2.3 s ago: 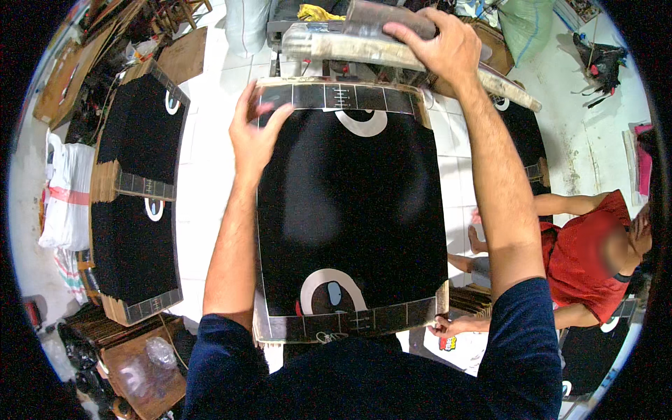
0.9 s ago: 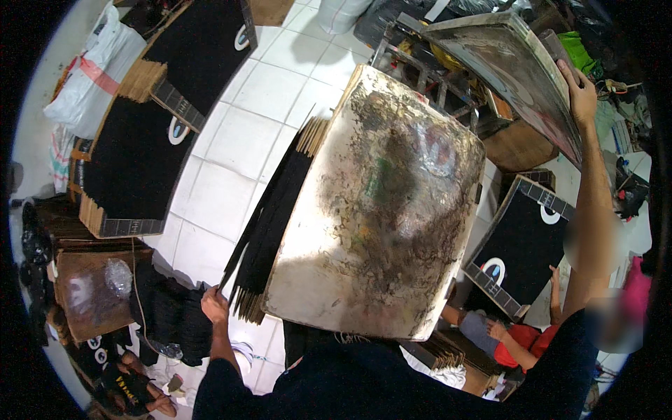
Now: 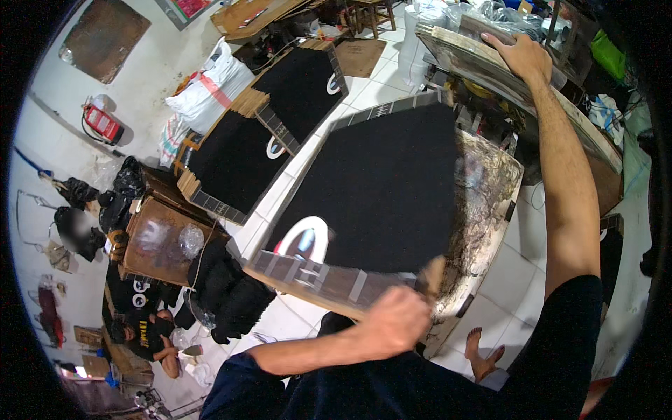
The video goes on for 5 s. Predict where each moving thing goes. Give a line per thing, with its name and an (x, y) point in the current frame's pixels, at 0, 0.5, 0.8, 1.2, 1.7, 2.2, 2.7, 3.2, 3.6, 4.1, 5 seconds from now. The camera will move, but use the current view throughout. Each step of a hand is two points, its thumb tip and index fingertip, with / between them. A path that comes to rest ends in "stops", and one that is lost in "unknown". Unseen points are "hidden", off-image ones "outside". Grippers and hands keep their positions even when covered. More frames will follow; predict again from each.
hinged screen printing frame: (509, 89) (511, 88) (508, 78) (506, 84) (504, 96) (512, 91) (513, 81) (513, 71) (513, 61) (513, 68) (475, 161)
wooden squeegee: (504, 42) (501, 37) (504, 33) hidden hidden hidden hidden hidden hidden hidden (456, 186)
board with black printed fabric: (368, 199) (379, 204) (379, 206) (408, 217) (403, 241) (408, 234) (408, 231) (413, 228) (416, 220) (414, 222) (406, 224)
left hand: (408, 308)/(409, 300) (368, 264)/(356, 245) (275, 229)/(273, 242) (287, 225)/(286, 240) (289, 230)/(285, 246) (306, 242)/(291, 237) (308, 237)/(293, 226) (313, 230)/(297, 220) (447, 156)/(440, 130) (471, 159)/(463, 136) (383, 166)/(393, 179)
right hand: (484, 39)/(514, 38) (484, 40)/(515, 38) (493, 40)/(524, 36) (494, 37)/(524, 48) (489, 47)/(521, 54) (490, 35)/(522, 44) (493, 22)/(528, 34) (493, 19)/(530, 34) (491, 10)/(527, 24) outside (435, 183)/(451, 181)

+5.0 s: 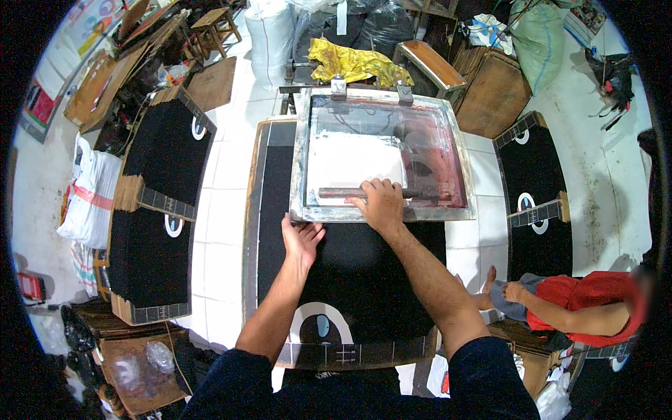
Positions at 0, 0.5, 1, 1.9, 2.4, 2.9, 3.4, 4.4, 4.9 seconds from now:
hinged screen printing frame: (380, 155) (375, 157) (374, 157) (378, 158) (373, 159) (373, 159) (375, 159) (368, 52) (373, 49)
wooden squeegee: (373, 193) (364, 143) (368, 182) (365, 196) (365, 183) (363, 129) (366, 210) outside outside
left hand: (288, 211)/(304, 215) (323, 234)/(288, 204) (324, 232)/(289, 205) (323, 229)/(285, 197) (317, 226)/(290, 202) (318, 229)/(289, 204) (318, 225)/(292, 200) (252, 322)/(252, 322) (245, 350)/(242, 346)
right hand: (350, 201)/(366, 190) (358, 150)/(362, 141) (370, 183)/(367, 175) (366, 198)/(361, 192) (368, 188)/(366, 174) (360, 141)/(361, 126) (363, 218)/(362, 204) (377, 4)/(409, 6) outside

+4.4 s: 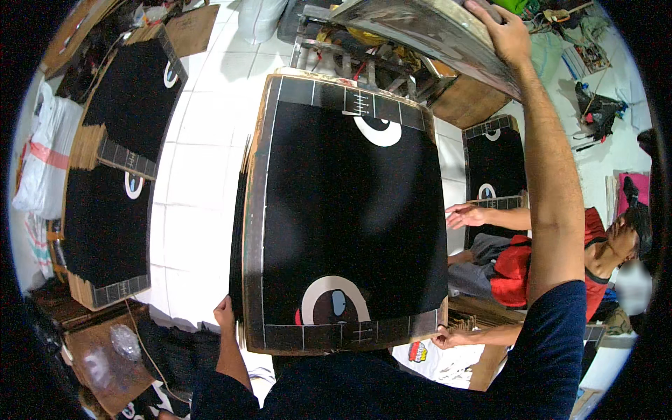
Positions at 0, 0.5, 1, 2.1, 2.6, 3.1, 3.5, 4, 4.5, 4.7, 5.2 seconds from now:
hinged screen printing frame: (436, 37) (441, 35) (444, 39) (450, 48) (457, 47) (475, 70) (468, 65) (466, 54) (464, 43) (463, 37) (453, 19)
wooden squeegee: (485, 8) (491, 5) outside (454, 1) hidden hidden hidden hidden hidden hidden hidden
board with black printed fabric: (237, 236) (233, 237) (221, 196) (286, 201) (314, 194) (329, 225) (331, 218) (331, 215) (330, 213) (329, 209) (333, 205)
left hand: (228, 296)/(227, 295) (221, 327)/(216, 323) (184, 209)/(179, 212) (281, 283)/(258, 281) (211, 304)/(226, 316) (226, 299)/(234, 312) (256, 309)/(235, 311) (254, 300)/(234, 302) (254, 297)/(227, 292) (253, 276)/(226, 274) (384, 115)/(366, 90)
right hand: (471, 5)/(485, 16) outside/(483, 4) outside (446, 3)/outside (461, 1)/(476, 7) (457, 10)/(476, 16) outside/(475, 4) outside unknown

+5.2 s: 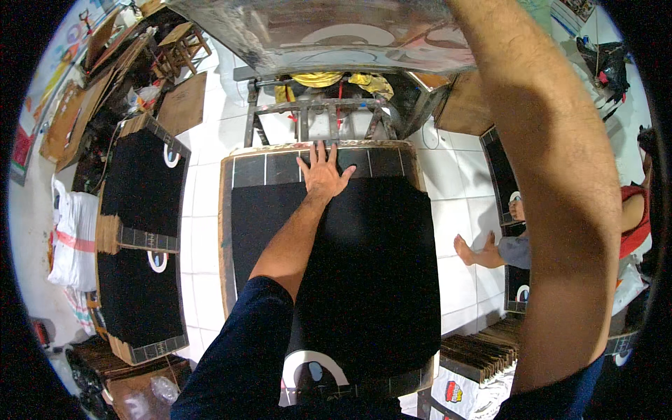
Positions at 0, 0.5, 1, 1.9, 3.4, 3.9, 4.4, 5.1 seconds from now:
hinged screen printing frame: (357, 31) (359, 43) (365, 161) (353, 189) (359, 202) (354, 195) stops
wooden squeegee: hidden hidden (340, 153) (334, 158) (349, 199) (343, 226) (337, 167) (342, 173)
board with black printed fabric: (332, 268) (330, 269) (323, 285) stops
left hand: (354, 168)/(331, 144) (351, 169)/(330, 147) (225, 240)/(240, 204) (303, 277)/(261, 250) (299, 274)/(255, 249) (304, 274)/(259, 249) stops
right hand: outside outside (308, 168)/(351, 133) (325, 163)/(329, 152) (347, 199)/(347, 192) (343, 226)/(340, 217) (340, 172)/(335, 160) (341, 178)/(337, 163)

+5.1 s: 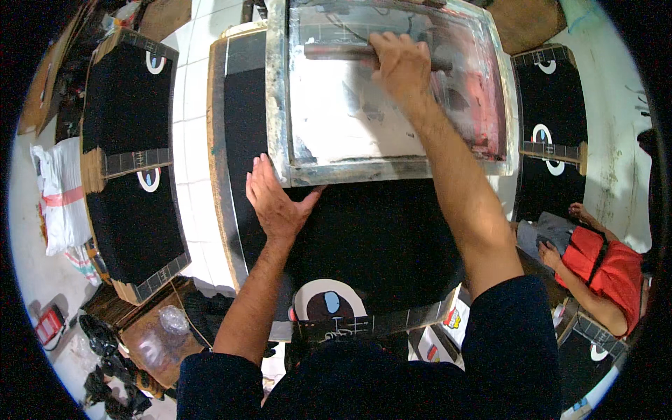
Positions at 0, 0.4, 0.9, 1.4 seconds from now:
wooden squeegee: (378, 56) (384, 140) (379, 134) (386, 109)
right hand: (376, 62)/(372, 43) (387, 144)/(381, 132) (388, 135)/(384, 126) (385, 118)/(384, 97)

